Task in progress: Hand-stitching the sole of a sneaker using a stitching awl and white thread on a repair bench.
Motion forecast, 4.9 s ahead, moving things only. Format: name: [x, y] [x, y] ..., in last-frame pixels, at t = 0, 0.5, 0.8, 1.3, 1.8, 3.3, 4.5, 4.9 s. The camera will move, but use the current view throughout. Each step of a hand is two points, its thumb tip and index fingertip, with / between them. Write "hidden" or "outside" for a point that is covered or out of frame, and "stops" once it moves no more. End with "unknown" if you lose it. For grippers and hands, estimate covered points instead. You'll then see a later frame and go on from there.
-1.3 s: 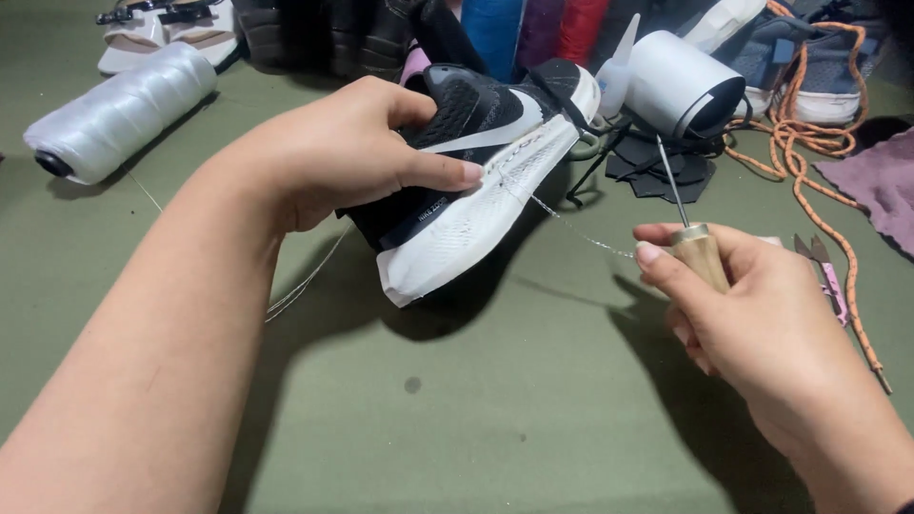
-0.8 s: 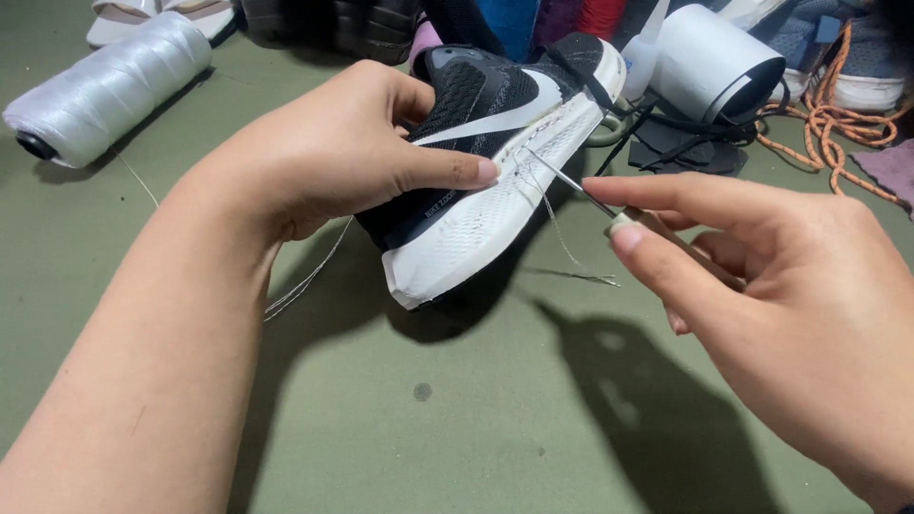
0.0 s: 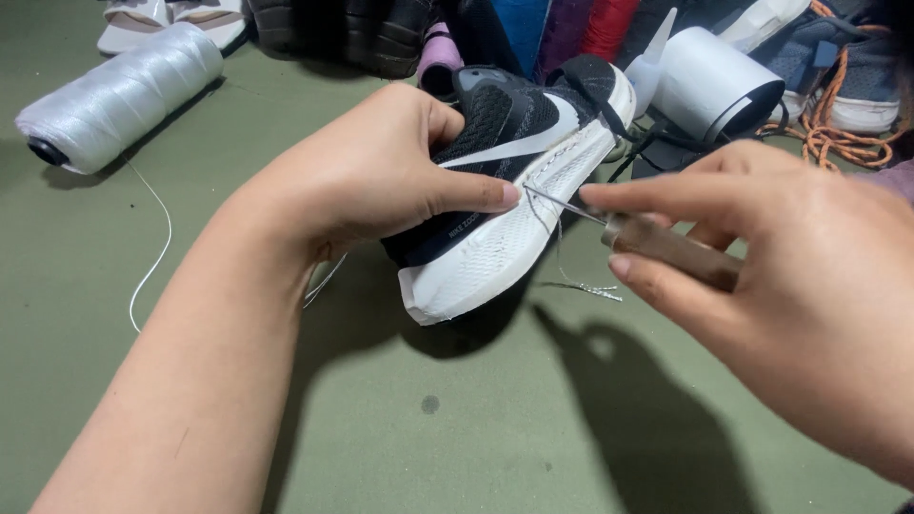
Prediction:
black sneaker with white sole: [507, 178] [512, 181] [512, 182] [514, 183] [518, 183] [557, 195] [596, 169] [581, 204]
wooden-handled stitching awl: [636, 237] [653, 200] [646, 193] [632, 204] [604, 236] [612, 285] [642, 328] hidden
white stitching thread: [560, 264] [560, 264] [560, 264] [560, 264] [560, 264] [560, 264] [461, 207] [473, 224]
left hand: [515, 202]/[455, 199] [523, 214]/[469, 196] [524, 213]/[468, 193] [526, 218]/[484, 199] [524, 217]/[446, 169] [551, 243]/[517, 223] [547, 313]/[571, 283] [574, 313]/[585, 323]
right hand: [615, 255]/[594, 199] [624, 221]/[630, 207] [614, 201]/[638, 200] [605, 214]/[622, 198] [599, 261]/[596, 239] [605, 286]/[558, 250] [623, 338]/[595, 311] [621, 348]/[595, 320]

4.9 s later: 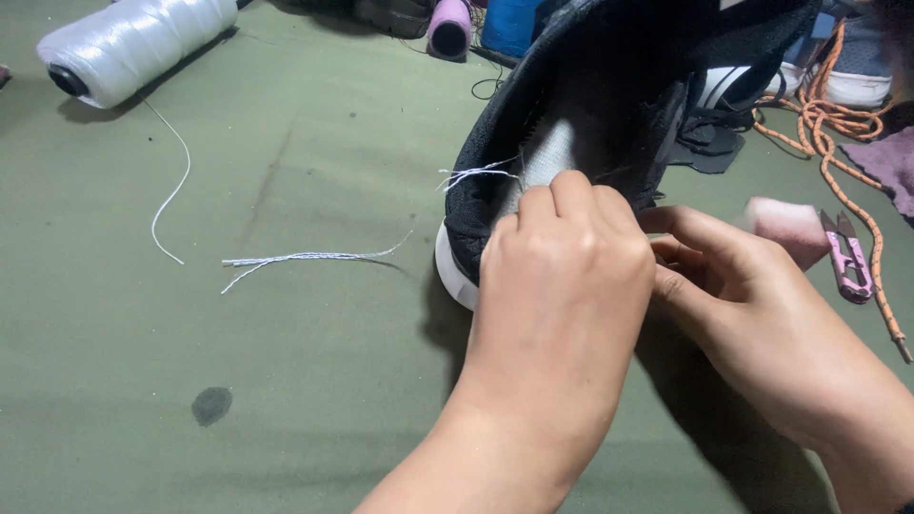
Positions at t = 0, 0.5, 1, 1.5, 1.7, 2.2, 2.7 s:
black sneaker with white sole: [600, 121] [612, 139] [604, 85] [595, 94] [598, 95] [595, 87] [560, 94]
wooden-handled stitching awl: hidden hidden hidden [577, 230] [582, 235] [571, 209] [551, 196]
white stitching thread: [486, 171] [491, 176] [486, 96] [446, 87] [451, 91] [448, 79] [385, 122]
left hand: [589, 228]/[599, 238] [596, 242]/[609, 258] [578, 183]/[581, 191] [500, 177]/[509, 182] [494, 180]/[512, 187] [517, 184]/[533, 137] [488, 144]/[512, 142]
right hand: [630, 269]/[605, 247] [657, 270]/[631, 291] [613, 220]/[607, 242] [574, 189]/[547, 205] [579, 194]/[558, 216] [563, 192]/[551, 179] [555, 204]/[526, 190]

